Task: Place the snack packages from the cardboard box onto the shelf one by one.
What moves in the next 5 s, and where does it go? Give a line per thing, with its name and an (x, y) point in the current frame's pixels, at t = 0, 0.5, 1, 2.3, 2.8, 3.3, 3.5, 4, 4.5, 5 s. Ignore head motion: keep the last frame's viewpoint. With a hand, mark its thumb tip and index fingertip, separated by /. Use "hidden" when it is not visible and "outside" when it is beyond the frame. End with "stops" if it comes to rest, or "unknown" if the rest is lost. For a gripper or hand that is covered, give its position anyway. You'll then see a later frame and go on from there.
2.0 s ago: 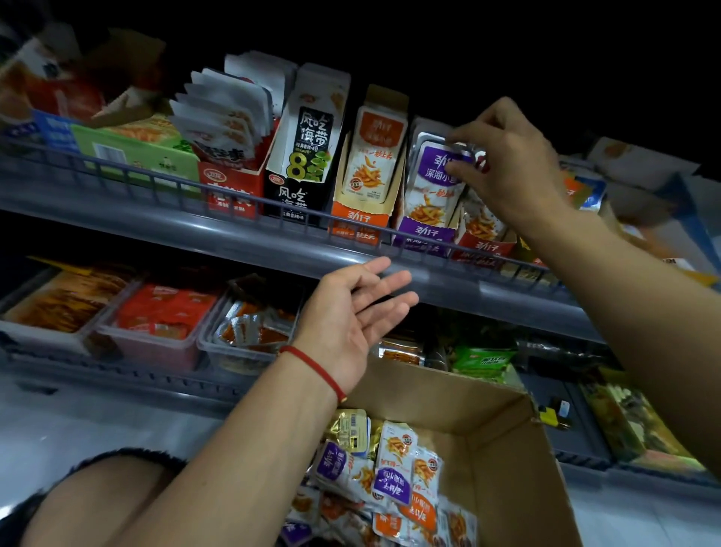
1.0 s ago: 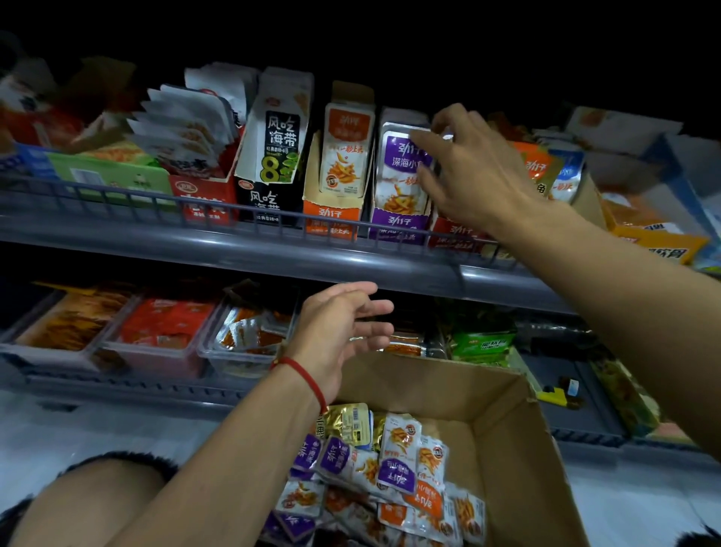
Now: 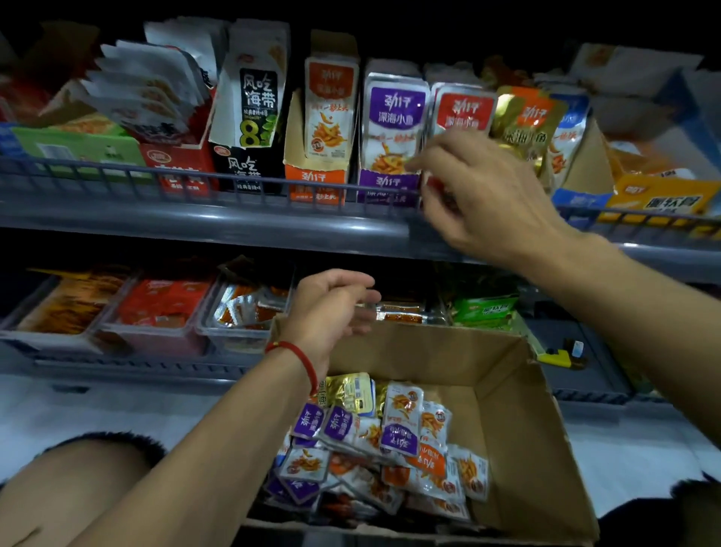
purple and white snack packet: (401, 420) (401, 420) (413, 408) (423, 171) (398, 126) (393, 133) (393, 135) (395, 129) stops
purple and white snack packet: (354, 431) (354, 431) (354, 431) (354, 431) (354, 431) (354, 431) (354, 431) (354, 431) (367, 433) (419, 387)
left hand: (362, 288)/(373, 280) (399, 438)/(380, 429) (398, 415)/(397, 392) (347, 250)/(360, 246) (334, 258)/(338, 246) (336, 263)/(338, 247) (334, 271)/(338, 260) (378, 381)/(387, 378) (358, 434)/(342, 382) (418, 372)/(400, 338)
right hand: (427, 182)/(418, 157) (454, 340)/(442, 332) (454, 361)/(439, 352) (460, 138)/(455, 148) (402, 75)/(407, 66) (403, 96)/(403, 57) (412, 105)/(416, 62) (441, 349)/(431, 341) (447, 372)/(435, 367) (418, 357)/(420, 353)

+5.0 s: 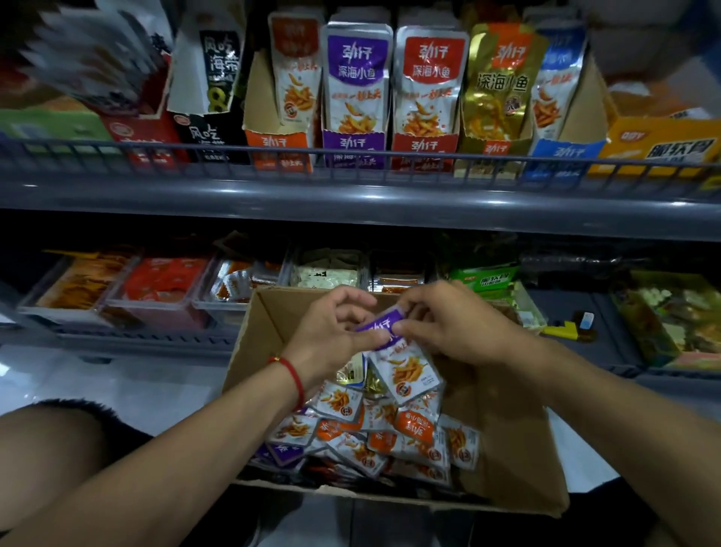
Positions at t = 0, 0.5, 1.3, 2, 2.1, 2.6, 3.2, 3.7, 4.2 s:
purple and white snack packet: (397, 355) (395, 275) (372, 34) (356, 88) (351, 90) (354, 83) stops
purple and white snack packet: (336, 401) (336, 401) (336, 401) (336, 401) (336, 401) (336, 401) (333, 410) (374, 338) (394, 247)
left hand: (391, 340)/(375, 306) (367, 302)/(369, 287) (289, 198)/(304, 191) (280, 214)/(287, 202) (284, 223)/(291, 212) (310, 344)/(325, 347) (323, 419)/(332, 380) (376, 324)/(368, 303) (364, 273)/(373, 275)
right hand: (392, 325)/(394, 321) (427, 263)/(432, 268) outside (360, 37)/outside (359, 43)/(364, 10) (405, 314)/(391, 304) (397, 337)/(393, 337) (389, 329)/(389, 329) (396, 280)/(389, 280)

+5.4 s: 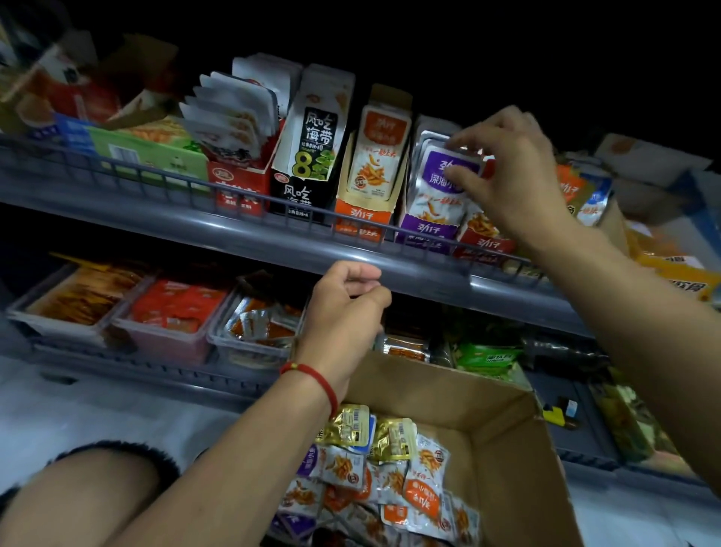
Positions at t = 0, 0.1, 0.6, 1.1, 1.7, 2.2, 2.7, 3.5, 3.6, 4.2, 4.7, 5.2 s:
gold snack packet: (345, 426) (345, 426) (345, 426) (349, 425) (380, 426) (431, 369) (482, 349) (594, 198) (587, 196) (555, 214) stops
blue and white snack packet: hidden hidden (374, 436) (374, 436) (374, 436) (374, 436) (374, 436) (374, 436) (374, 436) (374, 436) (374, 436) (350, 428)
left hand: (383, 289)/(381, 271) (381, 289)/(379, 271) (396, 369)/(403, 366) (339, 440)/(336, 410) (375, 431)/(384, 416) (427, 378)/(408, 352) (435, 326)/(435, 343) (449, 340)/(450, 328) (441, 339)/(447, 324) (428, 341)/(433, 327) (382, 446)/(384, 441) (374, 452)/(348, 435)
right hand: (451, 167)/(457, 137) (449, 177)/(460, 137) (466, 343)/(452, 324) (456, 408)/(440, 395) (451, 418)/(439, 411) (476, 383)/(469, 371) (529, 333)/(522, 338) (665, 148)/(656, 147) (647, 148)/(641, 142) (593, 190)/(604, 170) (465, 373)/(456, 364) (465, 376)/(457, 371)

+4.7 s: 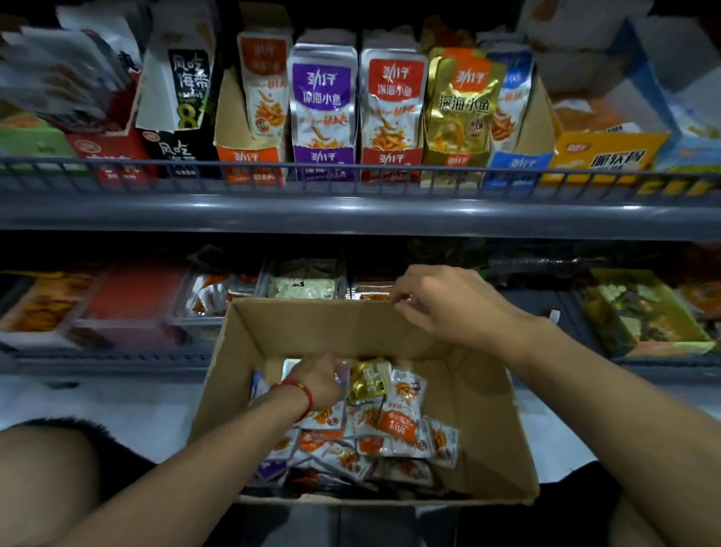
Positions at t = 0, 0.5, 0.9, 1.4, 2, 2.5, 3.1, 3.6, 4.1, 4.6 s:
blue and white snack packet: (315, 370) (319, 377) (356, 368) (420, 305) (584, 35) (515, 103) stops
purple and white snack packet: (319, 415) (319, 415) (319, 415) (319, 415) (319, 415) (319, 415) (319, 415) (319, 415) (320, 395) (345, 378)
left hand: (342, 387)/(346, 382) (352, 395)/(325, 384) (360, 339)/(358, 344) (402, 345)/(400, 316) (385, 290)/(387, 278) (386, 292)/(390, 278) (377, 298)/(381, 282) (353, 327)/(359, 315) (305, 405)/(311, 366) (331, 369)/(332, 366)
right hand: (394, 300)/(387, 295) (398, 304)/(393, 301) (388, 326)/(380, 312) (463, 283)/(459, 288) outside (541, 68)/(539, 46) (517, 102)/(536, 40) (516, 172)/(507, 147) (400, 354)/(387, 335) (395, 360)/(387, 340)

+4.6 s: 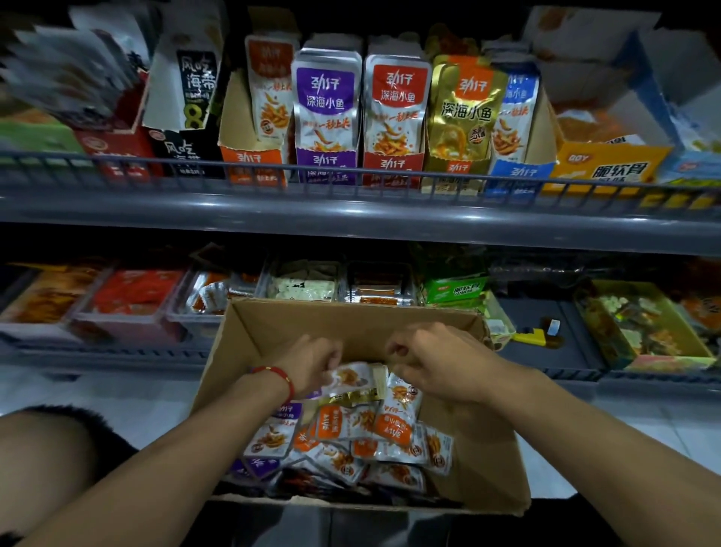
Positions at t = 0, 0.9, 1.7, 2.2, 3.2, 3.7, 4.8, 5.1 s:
purple and white snack packet: (340, 380) (395, 265) (340, 76) (304, 96) (309, 107) stops
purple and white snack packet: (274, 432) (274, 432) (274, 432) (274, 432) (274, 432) hidden (381, 277) (368, 212)
left hand: (327, 371)/(328, 368) (370, 288)/(374, 281) (307, 212)/(314, 186) (317, 224)/(331, 174) (331, 279)/(345, 260) (295, 458)/(289, 428) (336, 284)/(348, 281) (303, 223)/(310, 221)
right hand: (390, 364)/(383, 343) (399, 277)/(390, 277) (384, 38)/(388, 24) (318, 49)/(326, 35) (395, 252)/(385, 244) (388, 347)/(380, 343) (406, 277)/(395, 272) (402, 202)/(394, 194)

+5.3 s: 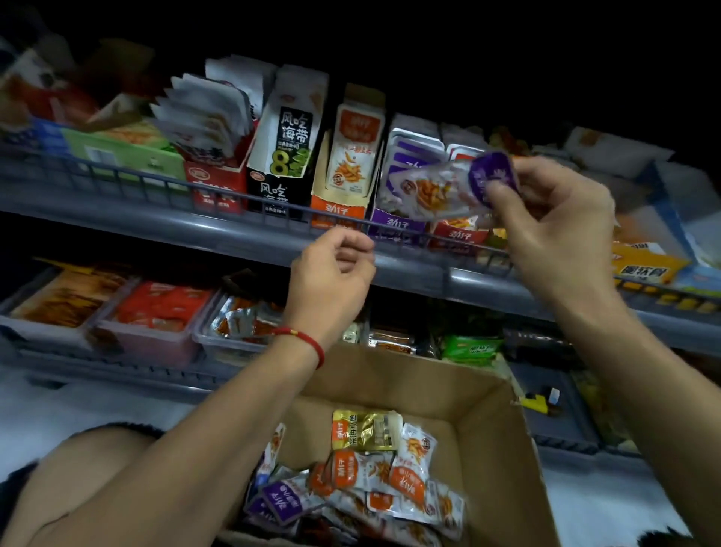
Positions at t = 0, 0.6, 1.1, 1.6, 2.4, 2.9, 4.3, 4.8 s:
purple and white snack packet: (453, 187) (405, 194) (403, 196) (397, 192) (402, 193) (407, 183) (403, 200) (402, 197)
left hand: (369, 261)/(372, 247) (357, 271)/(370, 253) (353, 275)/(364, 257) (353, 277)/(364, 261) (383, 265)/(399, 233) (392, 263)/(408, 224) (370, 254)/(394, 228) (326, 348)/(342, 353)
right hand: (491, 184)/(487, 168) (433, 184)/(425, 173) (416, 199)/(424, 190) (398, 185)/(405, 175) (410, 183)/(424, 143) (416, 165)/(417, 131) (422, 186)/(417, 146) (398, 342)/(392, 337)

